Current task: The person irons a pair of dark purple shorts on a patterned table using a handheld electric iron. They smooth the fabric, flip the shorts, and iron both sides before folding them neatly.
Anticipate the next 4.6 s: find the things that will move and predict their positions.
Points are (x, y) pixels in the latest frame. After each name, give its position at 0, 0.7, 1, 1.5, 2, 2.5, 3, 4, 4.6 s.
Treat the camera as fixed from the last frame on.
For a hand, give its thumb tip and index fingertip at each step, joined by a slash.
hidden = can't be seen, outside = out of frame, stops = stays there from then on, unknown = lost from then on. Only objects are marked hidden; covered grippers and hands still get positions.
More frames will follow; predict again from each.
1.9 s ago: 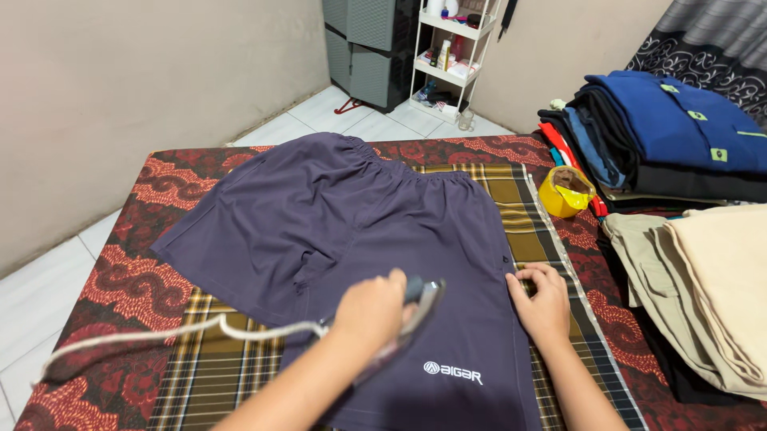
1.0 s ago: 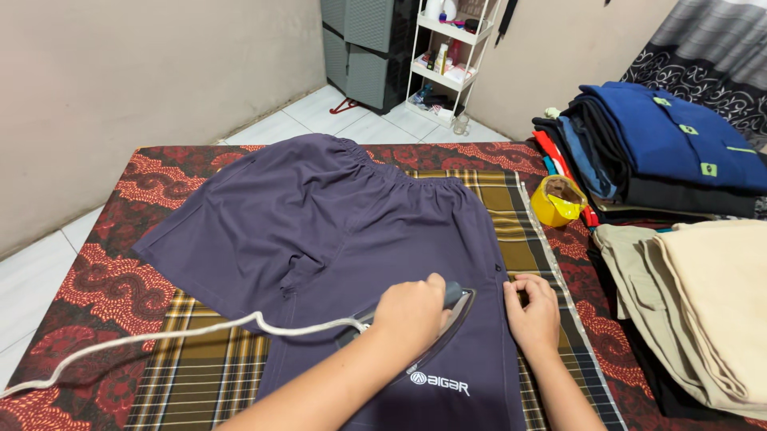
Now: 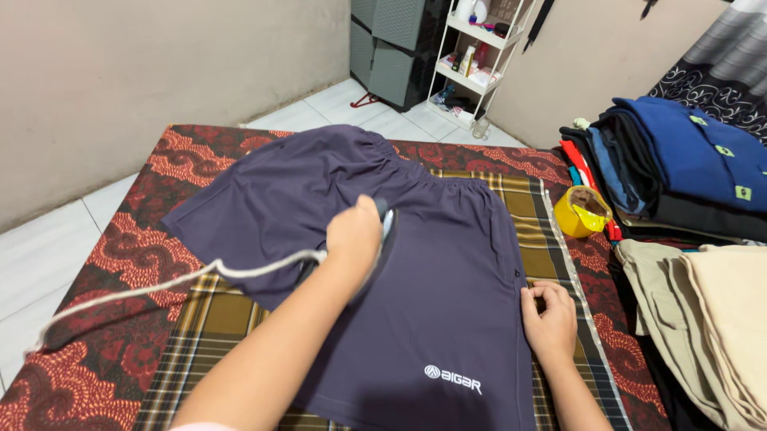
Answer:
gray electric iron: (363, 245) (343, 285) (357, 249) (350, 302) (375, 284) (395, 278) (406, 351) (457, 413) outside
left hand: (371, 220)/(363, 215) (365, 258)/(342, 249) (378, 225)/(363, 217) (377, 282)/(350, 270) (399, 269)/(375, 256) (419, 260)/(396, 247) (430, 355)/(410, 328) (489, 427)/(477, 389) outside/(424, 424)
right hand: (525, 292)/(531, 300) (523, 293)/(529, 301) (526, 294)/(532, 301) (526, 292)/(532, 301) (527, 293)/(533, 301) (525, 295)/(531, 302) (528, 295)/(533, 304) (526, 320)/(534, 320) (535, 320)/(535, 321)

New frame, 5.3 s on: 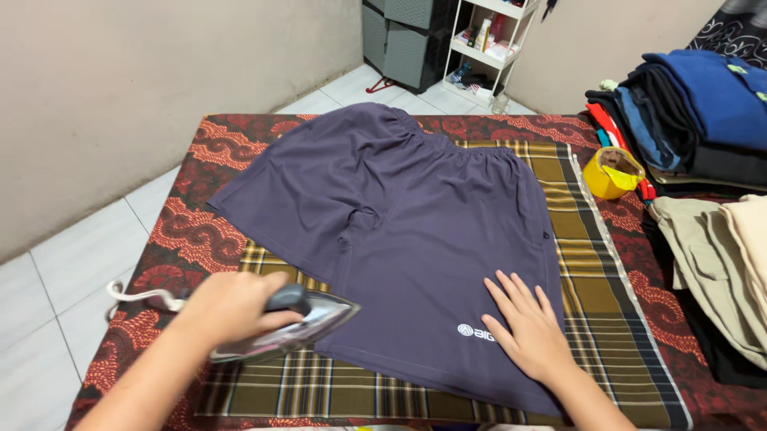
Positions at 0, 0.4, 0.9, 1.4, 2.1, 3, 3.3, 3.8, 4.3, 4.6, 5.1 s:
dark purple shorts: (401, 227) (401, 227) (404, 226) (398, 261) (393, 258) (428, 261) (401, 219) (381, 246) (395, 255) stops
gray electric iron: (266, 323) (194, 297) (194, 288) (194, 288) (232, 292) (415, 227) (402, 270) (432, 249) (411, 324) (431, 300) (440, 296)
left hand: (298, 313)/(275, 288) (265, 268)/(235, 236) (359, 307)/(359, 297) (254, 323)/(240, 312) (258, 265)/(229, 245) (446, 207)/(425, 197) (429, 250)/(406, 238) (458, 231)/(436, 224) (441, 313)/(415, 301) (467, 284)/(441, 280) (474, 270)/(448, 263)
right hand: (485, 320)/(490, 279) (528, 302)/(557, 273) (548, 305)/(556, 281) (552, 399)/(544, 401) (509, 231)/(518, 212) (520, 234)/(531, 214) stops

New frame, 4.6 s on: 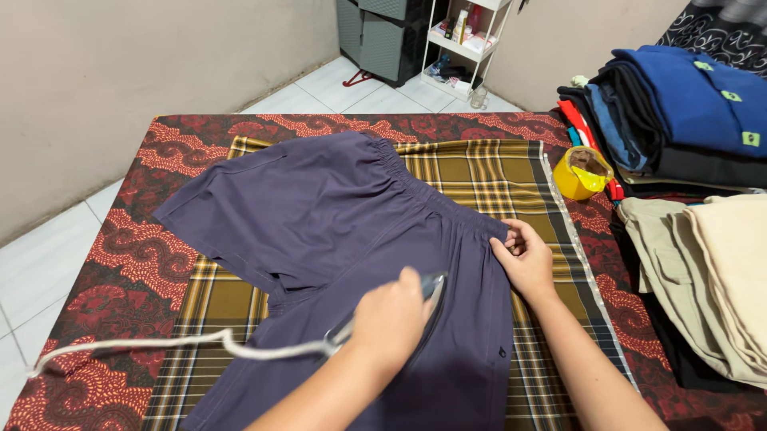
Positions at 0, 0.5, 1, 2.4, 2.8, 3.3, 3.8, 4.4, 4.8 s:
dark purple shorts: (362, 263) (360, 265) (366, 267) (368, 265) (365, 272) (369, 268) (399, 292) (391, 276) (393, 274)
gray electric iron: (395, 317) (404, 313) (399, 364) (433, 275) (421, 367) (447, 289) (370, 290) (337, 304) (352, 258)
left hand: (433, 298)/(407, 294) (441, 282)/(415, 276) (439, 350)/(411, 338) (458, 253)/(444, 251) (470, 364)/(445, 344) (472, 269)/(464, 264) (398, 261)/(375, 262) (365, 271)/(345, 270) (367, 222)/(362, 223)

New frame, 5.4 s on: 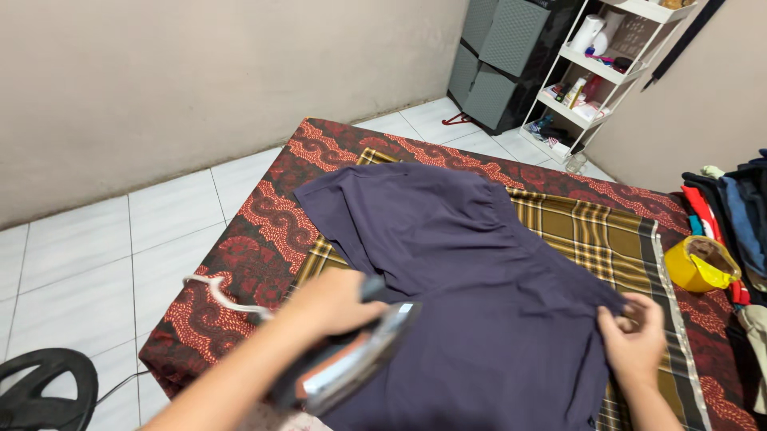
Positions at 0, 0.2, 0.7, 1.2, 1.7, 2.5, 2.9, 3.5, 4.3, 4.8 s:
dark purple shorts: (461, 287) (490, 302) (527, 333) (516, 321) (512, 317) (522, 280) (556, 224) (520, 328) (569, 243) (527, 254)
gray electric iron: (342, 347) (273, 289) (258, 205) (274, 230) (276, 242) stops
left hand: (382, 310)/(363, 289) (308, 258)/(289, 248) (302, 210)/(284, 199) (326, 254)/(310, 248) (329, 262)/(318, 251) (401, 162)/(395, 164) (465, 71)/(467, 56) outside/(494, 429) (429, 170)/(432, 164) (376, 264)/(399, 241)
right hand: (602, 313)/(626, 299) (664, 346)/(694, 342) outside (628, 292)/(639, 280) (614, 260)/(611, 261) (657, 203)/(645, 203) outside (652, 299)/(668, 285) outside (734, 340)/(748, 331)

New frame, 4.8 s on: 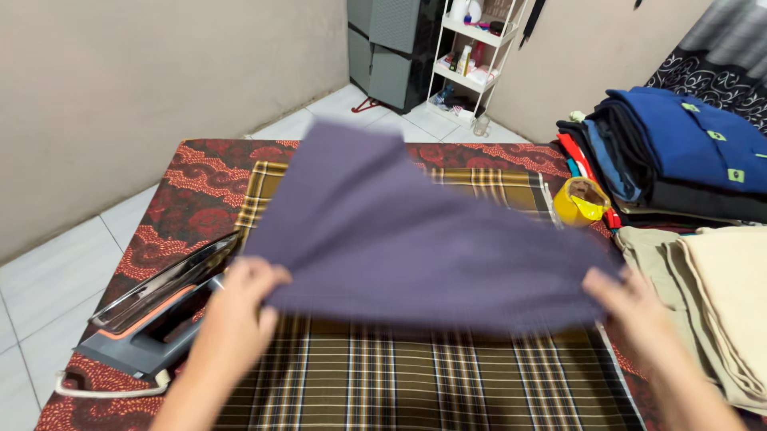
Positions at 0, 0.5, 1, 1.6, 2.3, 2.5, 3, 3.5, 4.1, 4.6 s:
dark purple shorts: (413, 251) (414, 323) (426, 315) (420, 305) (428, 304) (434, 309) (395, 289) (395, 288) (404, 301) (395, 301)
left hand: (263, 310)/(281, 279) (306, 304)/(299, 289) (293, 294)/(283, 298) (326, 217)/(323, 210) (380, 208)/(371, 204) (371, 189)/(357, 191) (306, 196)/(300, 181) (345, 385)/(352, 332) (291, 425)/(294, 412) (285, 400)/(285, 385)
right hand: (594, 274)/(605, 260) (531, 302)/(558, 282) (572, 284)/(575, 266) (523, 265)/(529, 279) (530, 262)/(535, 262) (554, 245)/(557, 255) (545, 250)/(544, 239) (561, 310)/(565, 296) (562, 303)/(561, 306) (533, 311)/(541, 308)

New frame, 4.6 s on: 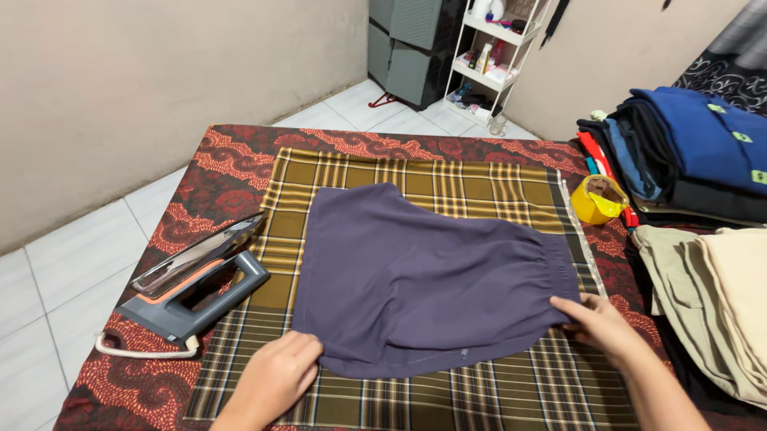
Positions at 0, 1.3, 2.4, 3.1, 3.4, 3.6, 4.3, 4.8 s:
dark purple shorts: (419, 281) (437, 276) (448, 295) (465, 175) (453, 238) (440, 272) (436, 293) (446, 267)
left hand: (313, 364)/(314, 350) (306, 340)/(308, 322) (370, 211)/(370, 185) (342, 119)/(328, 107) (315, 288)/(311, 282) (314, 341)/(320, 333) (308, 366)/(316, 346) (330, 276)/(314, 268)
right hand: (555, 301)/(563, 301) (595, 331)/(603, 308) (524, 266)/(539, 240) (641, 187)/(649, 176) (609, 286)/(610, 266) (576, 335)/(565, 294) (547, 359)/(539, 332) (531, 303)/(542, 312)

